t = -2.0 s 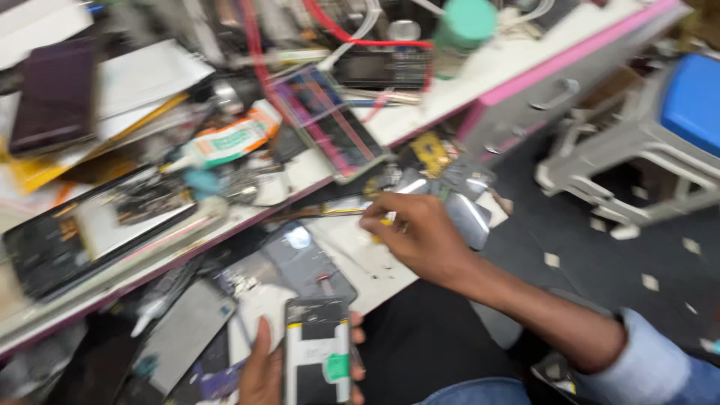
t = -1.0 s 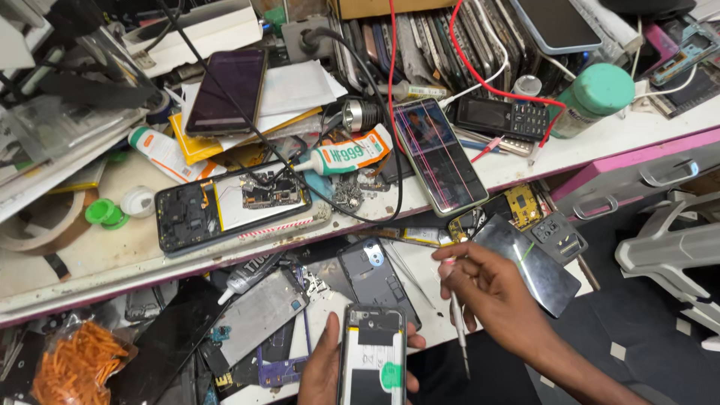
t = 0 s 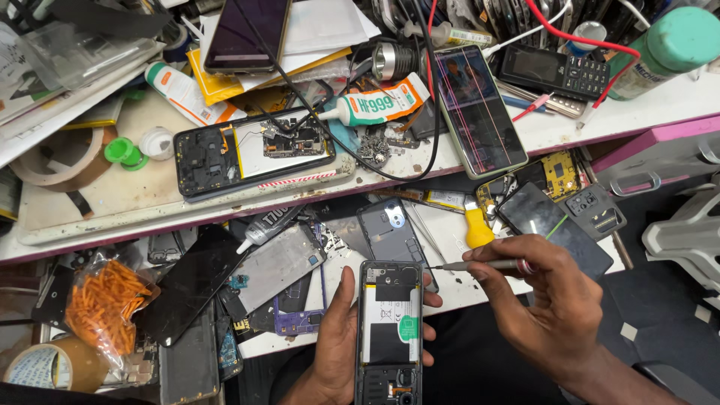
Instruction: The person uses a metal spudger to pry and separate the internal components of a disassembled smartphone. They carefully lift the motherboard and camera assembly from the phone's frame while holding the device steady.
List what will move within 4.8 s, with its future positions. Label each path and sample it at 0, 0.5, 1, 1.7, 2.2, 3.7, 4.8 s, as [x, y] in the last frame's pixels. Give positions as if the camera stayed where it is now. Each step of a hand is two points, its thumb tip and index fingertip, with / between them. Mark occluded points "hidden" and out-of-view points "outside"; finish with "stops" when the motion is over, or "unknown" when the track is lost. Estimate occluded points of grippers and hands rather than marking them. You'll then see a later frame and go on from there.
slim metal pry tool with pink cap: [481, 266] [471, 270] [462, 266] [461, 260] [457, 259] [447, 256] [448, 255]
left hand: [342, 269]/[424, 280] [345, 269]/[427, 278] [358, 276]/[418, 265] [356, 275]/[410, 260] [355, 272]/[412, 262] [349, 269]/[407, 261] [348, 266]/[403, 260]
right hand: [480, 270]/[504, 242] [472, 273]/[493, 247] [445, 267]/[472, 259] [446, 266]/[466, 251] [440, 265]/[458, 246] [449, 264]/[452, 233] [443, 259]/[454, 240]

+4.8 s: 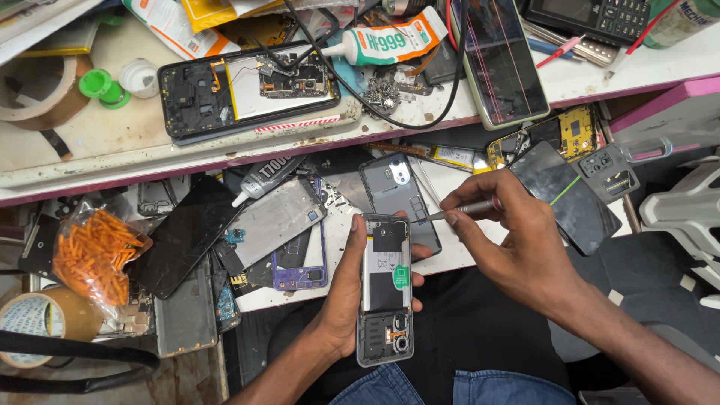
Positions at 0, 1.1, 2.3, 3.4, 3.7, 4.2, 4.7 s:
opened smartphone with green battery sticker: [385, 289] [386, 288] [392, 294] [387, 257] [377, 255] [388, 255] [396, 282]
slim metal pry tool with pink cap: [459, 211] [458, 208] [480, 266] [459, 243] [455, 236] [453, 233] [458, 271]
left hand: [351, 220]/[408, 217] [350, 217]/[410, 216] [367, 229]/[417, 221] [382, 253]/[396, 228] [382, 237]/[397, 226] [390, 261]/[394, 224] [404, 250]/[410, 224]
right hand: [454, 216]/[467, 196] [465, 217]/[465, 187] [429, 225]/[428, 225] [427, 247]/[427, 249] [423, 245]/[431, 250] [428, 236]/[435, 239] [418, 233]/[422, 238]

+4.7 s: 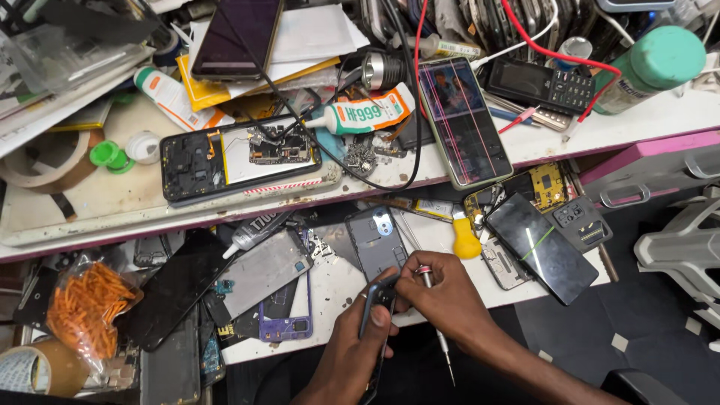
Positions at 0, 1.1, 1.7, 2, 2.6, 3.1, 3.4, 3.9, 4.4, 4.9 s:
opened smartphone with green battery sticker: [376, 335] [371, 344] [374, 346] [370, 346] [355, 335] [363, 343] [368, 345] [373, 350] [365, 344] [368, 347]
slim metal pry tool with pink cap: [438, 324] [432, 324] [430, 328] [439, 321] [448, 300] [446, 258] [433, 280] [433, 285] [412, 280] [413, 286]
left hand: [378, 305]/[393, 276] [368, 296]/[391, 275] [372, 301]/[391, 279] [343, 282]/[398, 287] [313, 270]/[369, 266] [321, 272]/[390, 271] [333, 275]/[399, 271] [343, 281]/[405, 282] [333, 273]/[394, 278] [337, 275]/[398, 287]
right hand: [399, 285]/[403, 290] [397, 280]/[401, 290] [396, 282]/[399, 291] [403, 271]/[403, 284] [405, 256]/[408, 270] [447, 259]/[462, 231] [427, 281]/[450, 268] [406, 285]/[431, 278] [410, 304]/[415, 282] [406, 299]/[408, 287]

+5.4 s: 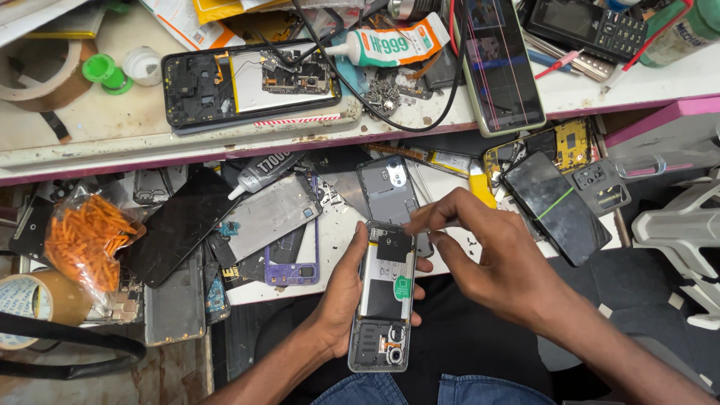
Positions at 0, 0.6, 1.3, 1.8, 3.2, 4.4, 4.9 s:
opened smartphone with green battery sticker: [382, 296] [384, 298] [384, 294] [389, 278] [385, 295] [384, 291] [388, 289]
slim metal pry tool with pink cap: [441, 226] [456, 216] stops
left hand: [357, 222]/[419, 239] [355, 223]/[419, 238] [357, 224]/[418, 235] [356, 222]/[412, 225] [358, 221]/[418, 228] stops
right hand: [432, 238]/[443, 222] [436, 226]/[455, 203] [453, 231]/[456, 198] [458, 229]/[450, 199] [448, 222]/[456, 203] [450, 213]/[462, 196] [443, 222]/[455, 205]

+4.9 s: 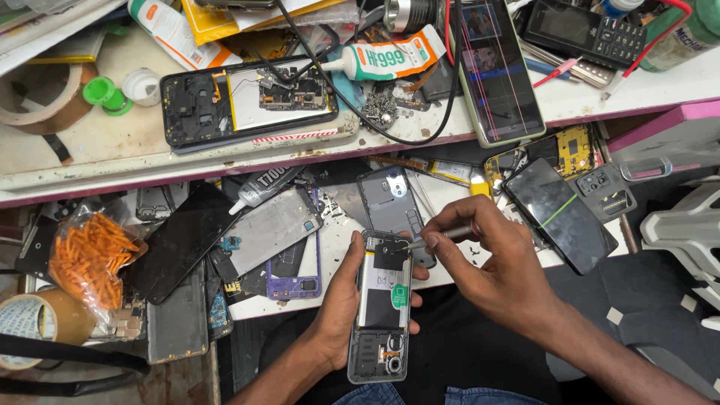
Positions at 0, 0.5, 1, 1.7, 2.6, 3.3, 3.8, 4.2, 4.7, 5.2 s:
opened smartphone with green battery sticker: [381, 306] [380, 295] [378, 288] [377, 284] [373, 277] [374, 277] [375, 278] [375, 278] [382, 299] [382, 305]
slim metal pry tool with pink cap: [448, 235] [523, 171] [535, 166] [541, 167] [592, 60] [599, 59] [587, 68] [578, 75] [473, 258] [458, 227]
left hand: [352, 235]/[412, 239] [348, 235]/[405, 239] [346, 235]/[400, 237] [346, 235]/[403, 239] [342, 231]/[396, 231] [344, 235]/[397, 234] [343, 233]/[397, 234] [344, 235]/[397, 236] [352, 230]/[409, 232] [351, 232]/[415, 241]
right hand: [434, 240]/[445, 223] [540, 152]/[535, 136] [544, 133]/[539, 105] [545, 115]/[534, 101] [545, 105]/[519, 103] [536, 88]/[518, 77] [552, 90]/[535, 76] [571, 79]/[558, 70] [462, 194]/[454, 220] [442, 228]/[466, 216]

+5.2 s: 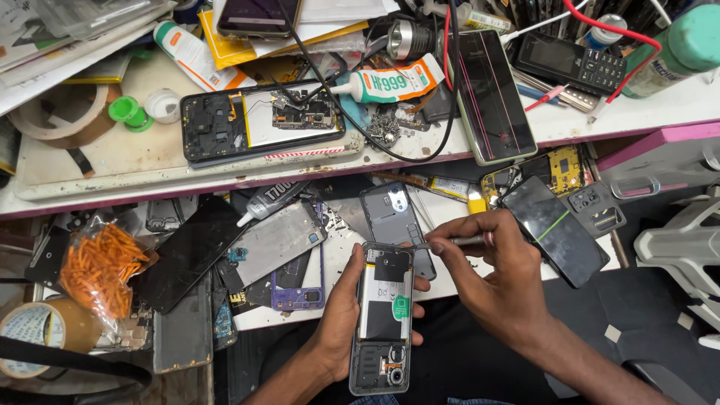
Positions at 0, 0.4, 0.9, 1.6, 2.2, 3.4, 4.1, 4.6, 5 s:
opened smartphone with green battery sticker: [382, 318] [383, 319] [382, 319] [381, 320] [380, 319] [379, 312] [379, 302] [384, 323] [386, 326]
slim metal pry tool with pink cap: [456, 242] [450, 245] [447, 247] [440, 240] [442, 239] [478, 239] [563, 158] [463, 273] hidden
left hand: [353, 246]/[415, 255] [352, 248]/[414, 256] [351, 248]/[413, 255] [352, 248]/[412, 261] [352, 247]/[411, 257] [349, 247]/[410, 251] [347, 250]/[402, 251] [354, 251]/[413, 259] [362, 256]/[419, 288]
right hand: [440, 243]/[463, 232] [434, 245]/[456, 232] [431, 249]/[452, 237] [438, 243]/[443, 219] [434, 243]/[445, 225] [475, 215]/[478, 206] [547, 137]/[552, 116] [446, 231]/[442, 228] [411, 272]/[412, 259]

